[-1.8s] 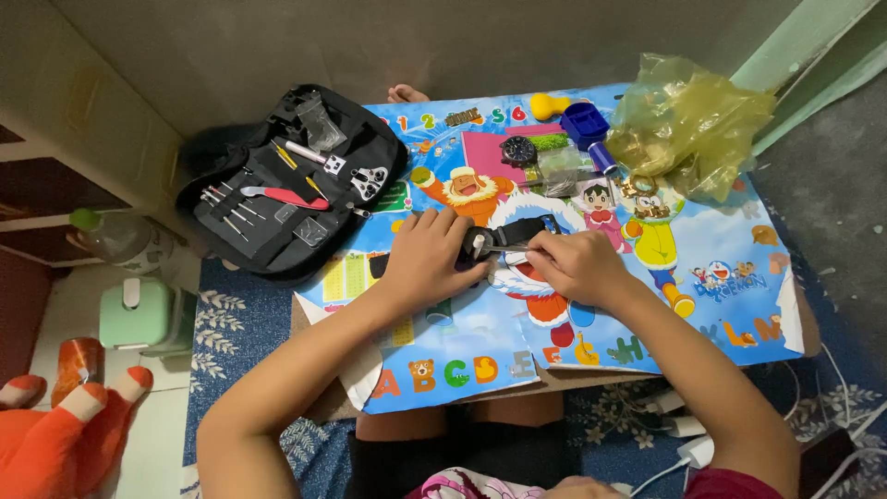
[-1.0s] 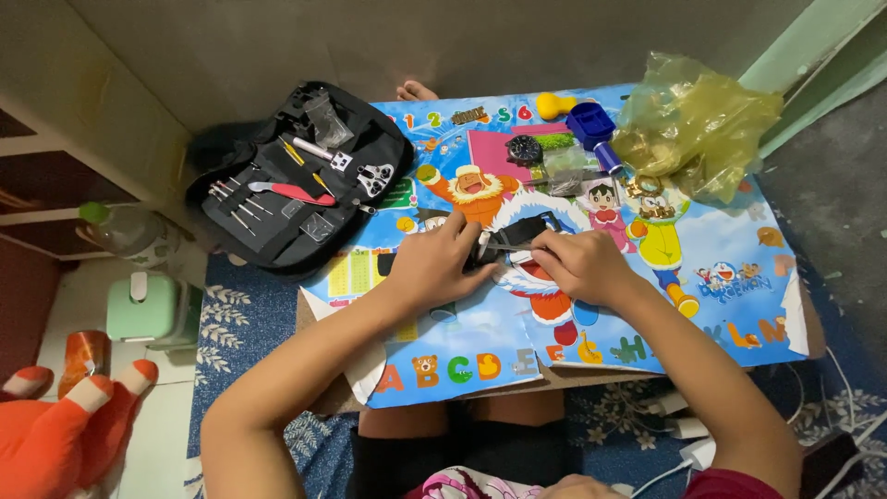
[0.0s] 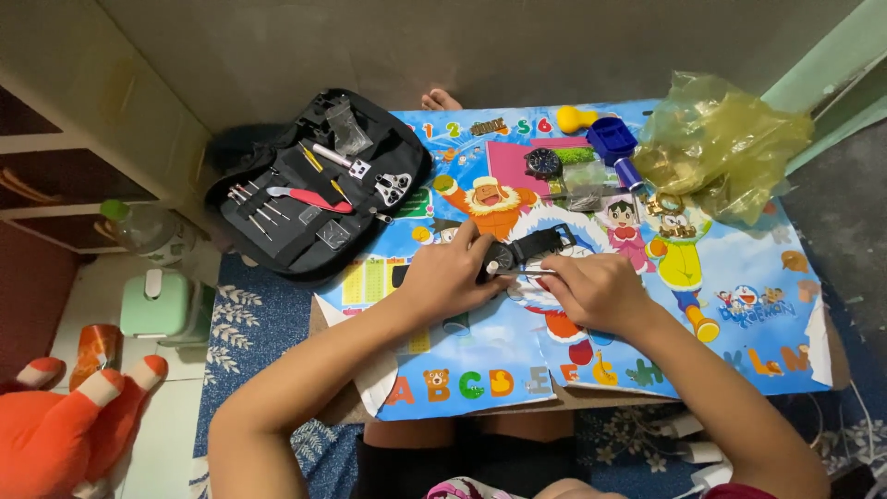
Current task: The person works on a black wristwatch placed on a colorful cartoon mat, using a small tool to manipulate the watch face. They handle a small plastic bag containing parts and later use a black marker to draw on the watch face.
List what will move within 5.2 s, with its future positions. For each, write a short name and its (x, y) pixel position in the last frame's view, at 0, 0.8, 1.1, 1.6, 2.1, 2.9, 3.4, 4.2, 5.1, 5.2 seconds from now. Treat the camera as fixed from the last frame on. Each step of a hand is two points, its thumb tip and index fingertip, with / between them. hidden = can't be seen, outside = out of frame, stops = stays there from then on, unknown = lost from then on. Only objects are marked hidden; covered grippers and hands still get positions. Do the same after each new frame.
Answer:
left hand: (506, 283)/(489, 239) (506, 284)/(488, 241) (505, 284)/(487, 241) (507, 285)/(489, 241) (508, 283)/(489, 242) (510, 286)/(501, 212) (499, 291)/(510, 228) (499, 278)/(480, 246) (501, 278)/(469, 250) (500, 279)/(468, 254)

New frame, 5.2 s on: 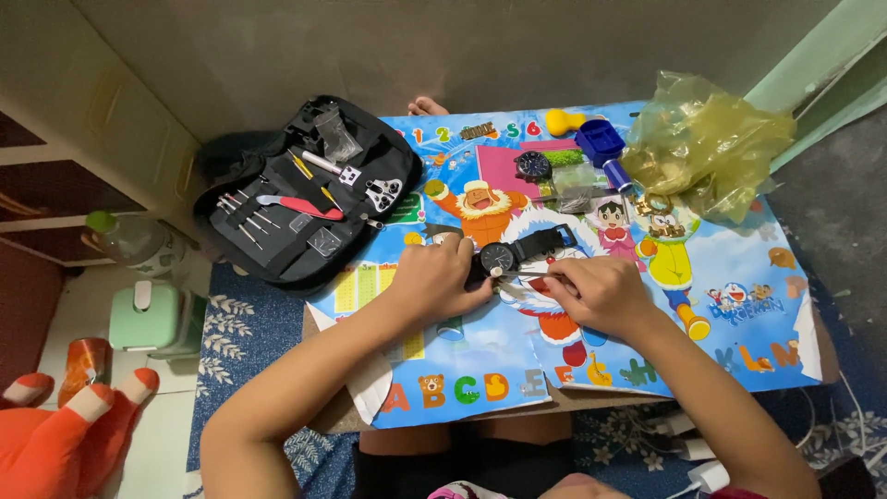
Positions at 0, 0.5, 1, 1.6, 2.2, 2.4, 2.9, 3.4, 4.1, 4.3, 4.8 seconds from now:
tiny round whitish piece: (496, 272) (494, 272) (496, 267) (499, 264) (500, 264) (500, 262) (500, 260) stops

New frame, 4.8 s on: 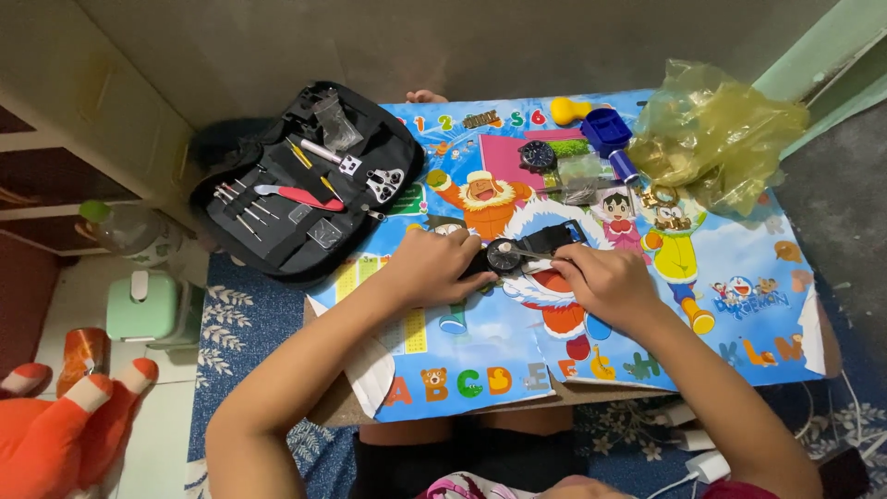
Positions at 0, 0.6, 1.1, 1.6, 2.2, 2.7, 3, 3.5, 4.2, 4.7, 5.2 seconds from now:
left hand: (487, 275)/(465, 253) (488, 276)/(466, 252) (488, 276)/(467, 252) (487, 276)/(465, 252) (479, 261)/(465, 254) (476, 261)/(470, 254) (470, 262)/(456, 256) (459, 259)/(438, 256) (466, 261)/(446, 252) (468, 259)/(442, 253) (471, 256)/(434, 247)

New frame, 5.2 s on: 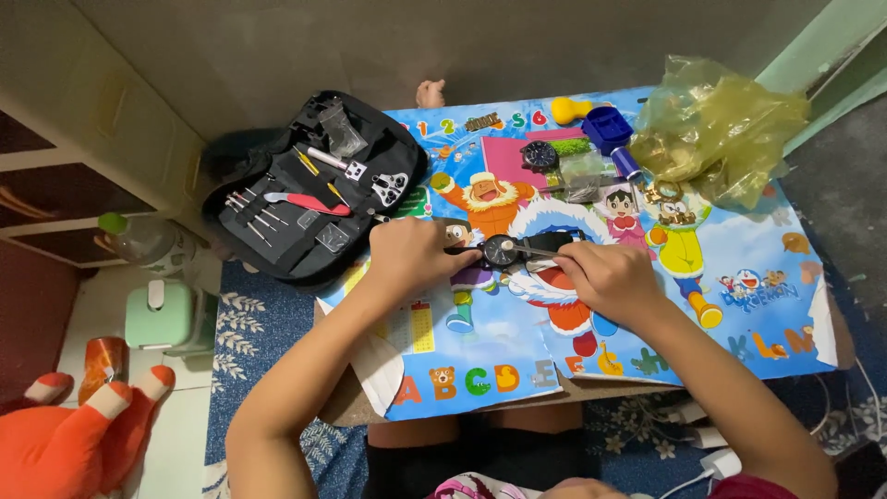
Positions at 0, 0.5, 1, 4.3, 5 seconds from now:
black wristwatch with strap: (499, 249) (500, 247) (466, 189) (485, 130) (485, 130)
metal tweezers: (545, 252) (583, 220) (612, 188) (630, 185) (630, 185)
tiny round whitish piece: (507, 245) (543, 205) (574, 170) hidden hidden
left hand: (474, 252)/(437, 245) (474, 250)/(441, 246) (454, 193)/(420, 202) (364, 105)/(330, 98) (324, 110)/(323, 96)
right hand: (559, 255)/(565, 253) (586, 225)/(591, 225) (621, 207)/(627, 200) unknown

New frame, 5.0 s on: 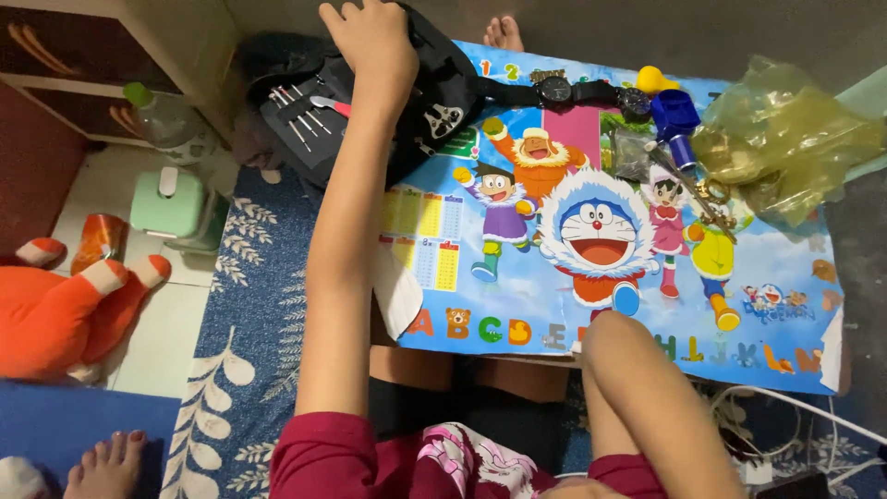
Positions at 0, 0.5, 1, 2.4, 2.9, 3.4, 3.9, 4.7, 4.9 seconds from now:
small clear plastic parts bag: hidden (416, 7) (499, 35) (515, 29) (522, 45) (524, 54) (528, 45) stops
left hand: (385, 36)/(387, 21) outside/(408, 5) (516, 43)/(491, 37) (494, 60)/(497, 53) (495, 60)/(499, 57) (497, 66)/(502, 66) (500, 60)/(502, 53) stops
right hand: (818, 414)/(795, 376) (701, 318)/(653, 277) (514, 80)/(507, 38) (516, 57)/(511, 44) (513, 61)/(508, 58) (519, 64)/(514, 72) (515, 65)/(509, 70) (520, 59)/(515, 61) (523, 62)/(516, 54)

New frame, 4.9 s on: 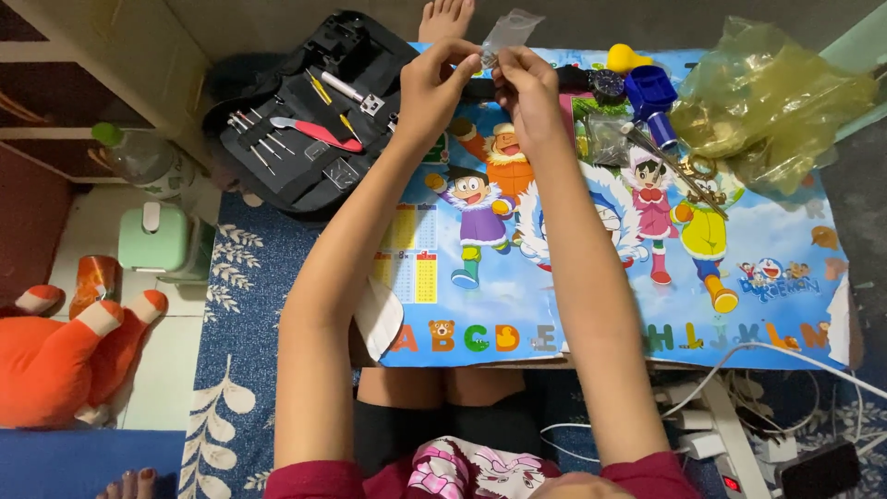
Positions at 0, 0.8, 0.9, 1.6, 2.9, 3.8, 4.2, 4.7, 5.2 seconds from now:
small clear plastic parts bag: (509, 36) (505, 32) (502, 32) (508, 28) (504, 20) (489, 27) (493, 27) (476, 36) (439, 34)
left hand: (478, 61)/(478, 54) (477, 69)/(478, 54) (474, 65)/(473, 52) (482, 76)/(475, 54) (499, 68)/(481, 28) (483, 54)/(454, 54) (485, 54)/(473, 23) (474, 44)/(467, 46) (435, 53)/(428, 40)
right hand: (505, 59)/(497, 53) (505, 59)/(498, 56) (504, 58)/(496, 55) (508, 55)/(502, 54) (507, 52)/(496, 53) (493, 61)/(485, 66) (495, 67)/(492, 67) (484, 79)/(483, 72) (474, 92)/(479, 82)

